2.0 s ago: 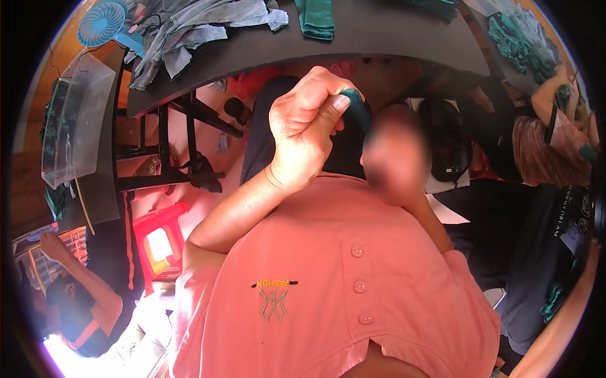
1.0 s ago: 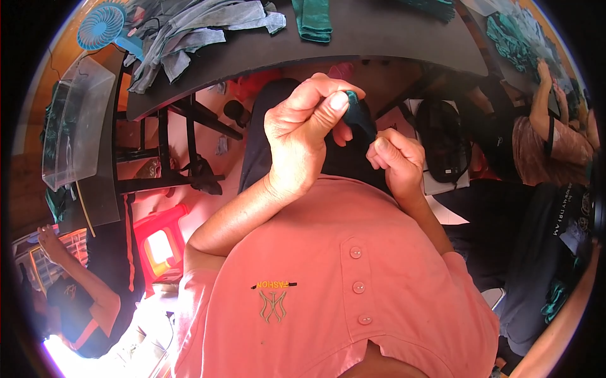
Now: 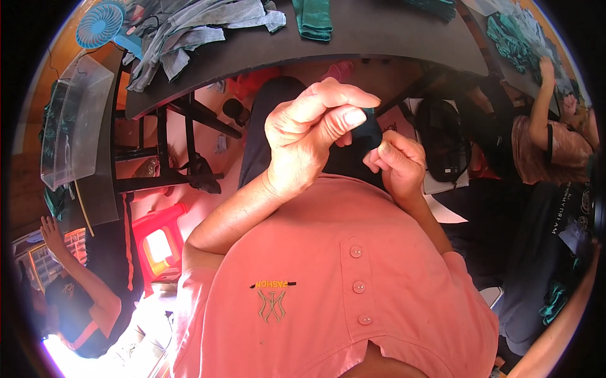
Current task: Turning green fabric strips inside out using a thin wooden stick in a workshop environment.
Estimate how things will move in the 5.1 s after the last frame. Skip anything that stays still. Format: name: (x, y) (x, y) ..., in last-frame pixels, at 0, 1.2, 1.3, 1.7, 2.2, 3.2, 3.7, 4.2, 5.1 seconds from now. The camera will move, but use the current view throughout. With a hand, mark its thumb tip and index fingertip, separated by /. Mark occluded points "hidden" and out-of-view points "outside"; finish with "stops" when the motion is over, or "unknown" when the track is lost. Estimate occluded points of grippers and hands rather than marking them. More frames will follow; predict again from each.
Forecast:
green fabric strip: (367, 130) (369, 119) (368, 119) (366, 118) (360, 119) (376, 83) (367, 97) (364, 82) (376, 96)
thin wooden stick: hidden hidden hidden hidden hidden (397, 114) (382, 111) (388, 109) hidden
left hand: (358, 114)/(364, 101) (354, 105)/(363, 107) (356, 106)/(363, 109) (358, 104)/(360, 105) (351, 112)/(358, 107) (381, 100)/(367, 45) (393, 81)/(386, 44) (345, 66)/(346, 57) (356, 61)/(365, 48)
right hand: (382, 143)/(376, 158) (383, 138)/(377, 147) (382, 138)/(376, 148) (384, 139)/(380, 146) (379, 138)/(375, 146) (402, 119)/(404, 122) (386, 119)/(386, 119) (393, 120)/(388, 120) (395, 120)/(391, 118)

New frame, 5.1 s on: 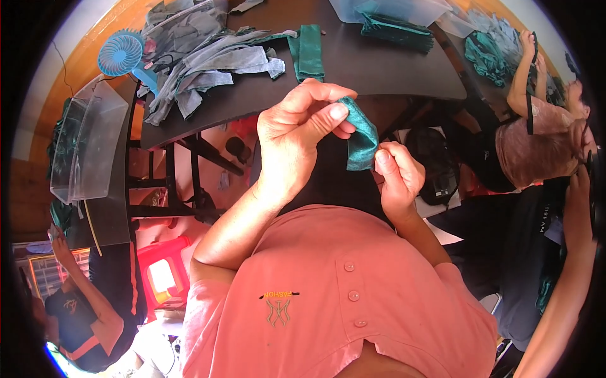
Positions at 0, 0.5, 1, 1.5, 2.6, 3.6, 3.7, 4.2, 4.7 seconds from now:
green fabric strip: (362, 134) (360, 140) (361, 150) (361, 156) (360, 161) (355, 151) (350, 154) (357, 149) (357, 157)
left hand: (343, 108)/(350, 97) (343, 119)/(345, 100) (350, 130)/(347, 112) (354, 136)/(354, 125) (359, 141)/(354, 122) (344, 125)/(350, 119) (341, 125)/(347, 120) (347, 128)/(351, 119) (351, 136)/(351, 123)
right hand: (381, 153)/(377, 151) (378, 153)/(375, 153) (377, 158)/(374, 158) (373, 160)/(370, 162) (371, 161)/(368, 163) (376, 158)/(369, 158) (371, 160)/(364, 163) (374, 159)/(376, 159) (370, 162)/(372, 163)

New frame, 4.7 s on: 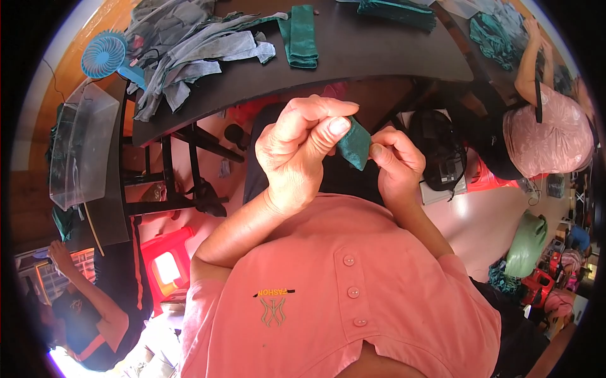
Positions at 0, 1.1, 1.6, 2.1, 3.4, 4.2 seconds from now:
green fabric strip: (355, 144) (355, 149) (353, 156) (354, 133) (353, 122) (346, 129)
left hand: (345, 121)/(346, 107) (344, 126)/(341, 111) (355, 129)/(353, 108) (336, 120)/(355, 106) (325, 108)/(333, 112) (320, 111)/(319, 123)
right hand: (370, 148)/(372, 149) (371, 151)/(373, 154) (371, 155)/(369, 161) (375, 152)/(375, 155) (373, 140)/(374, 144) (364, 141)/(369, 150)

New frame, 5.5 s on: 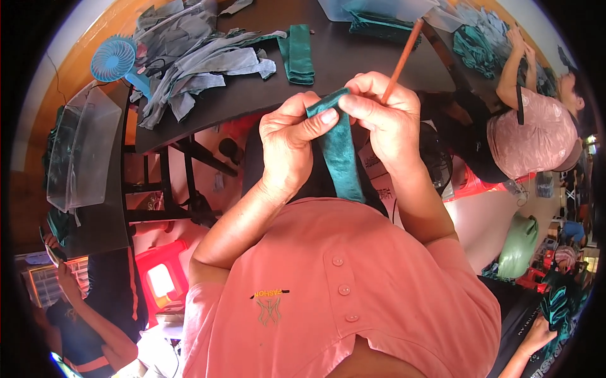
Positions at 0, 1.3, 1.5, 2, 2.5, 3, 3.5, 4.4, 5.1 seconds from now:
green fabric strip: (339, 146) (387, 110) (379, 141) (389, 139) (390, 158) (408, 128) (407, 140) (417, 105) (416, 141)
thin wooden stick: (400, 66) (425, 63) (454, 125) (455, 126) (434, 75) (444, 78) (457, 107) (459, 76) (463, 107)
left hand: (336, 114)/(333, 114) (382, 128)/(369, 160) (373, 113)/(366, 153) (388, 144)/(379, 110) (397, 141)/(400, 140) (417, 150)/(408, 154) (421, 139)/(418, 121) (431, 177)/(425, 193) (407, 157)/(408, 154)
right hand: (345, 103)/(349, 95) (399, 70)/(406, 75) (402, 139)/(402, 115) (391, 133)/(396, 127) (393, 83)/(398, 86) (410, 70)/(417, 80) (424, 75)/(430, 82) (431, 74)/(434, 78) (439, 80)/(440, 83)

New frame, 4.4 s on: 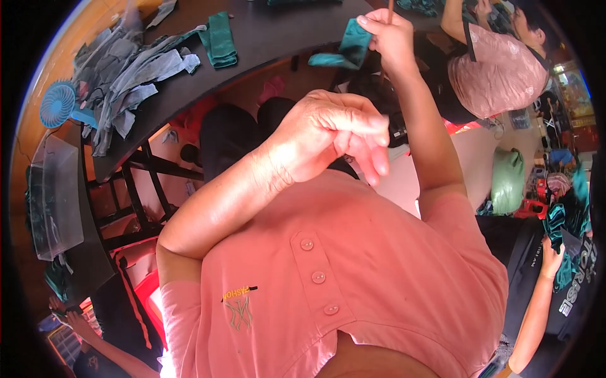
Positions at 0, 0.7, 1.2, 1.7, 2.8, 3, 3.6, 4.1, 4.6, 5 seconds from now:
green fabric strip: (350, 52) (349, 81) (344, 87) (340, 78) outside outside outside stops
thin wooden stick: (390, 13) (398, 39) (374, 48) (398, 48) outside outside (303, 66) (290, 100) (264, 81) (267, 83)
green fabric strip: (222, 39) (222, 39) (222, 39) (222, 39) (222, 39) (222, 39) (221, 67) (212, 56) (233, 49) (233, 41)
left hand: (371, 111)/(370, 131) (344, 101)/(348, 100) (336, 88)/(348, 105) (318, 90)/(324, 103) outside (277, 1)/outside (232, 56)/(221, 58) (214, 45)/(213, 45) (220, 48)/(219, 50) (231, 49)/(228, 48)
right hand: (360, 19)/(364, 23) (364, 19)/(366, 22) (342, 53)/(346, 55) (365, 40)/(371, 43) outside outside (305, 69)/(301, 96) (296, 96)/(289, 112) (260, 77)/(259, 87) (251, 66)/(249, 76)

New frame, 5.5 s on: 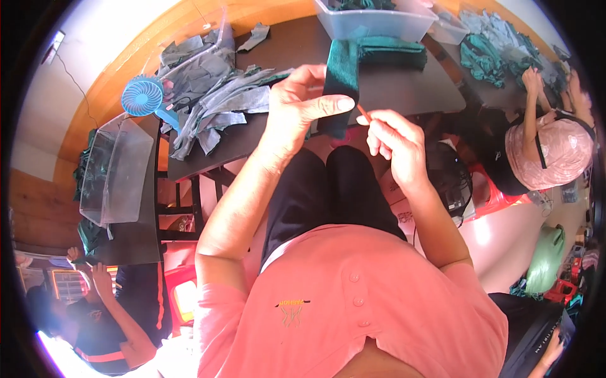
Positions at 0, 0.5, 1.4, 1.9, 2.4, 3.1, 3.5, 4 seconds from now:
thin wooden stick: (365, 114) (380, 120) hidden hidden hidden hidden hidden hidden
green fabric strip: (340, 85) (353, 101) (365, 107) (365, 116) (371, 124) (372, 128) (376, 132) (380, 140)
left hand: (352, 102)/(339, 76) (368, 119)/(362, 89) (382, 121)/(366, 112) (382, 129)/(366, 120) (389, 144)/(375, 132) (382, 146)/(368, 137) (383, 151)/(370, 141) (388, 159)/(376, 150)
right hand: (378, 122)/(363, 121) (385, 132)/(386, 125) (376, 154)/(376, 146) (378, 159)/(376, 150) (377, 166)/(373, 158) (378, 171)/(376, 163) (381, 173)/(379, 166) (380, 176)/(377, 169)

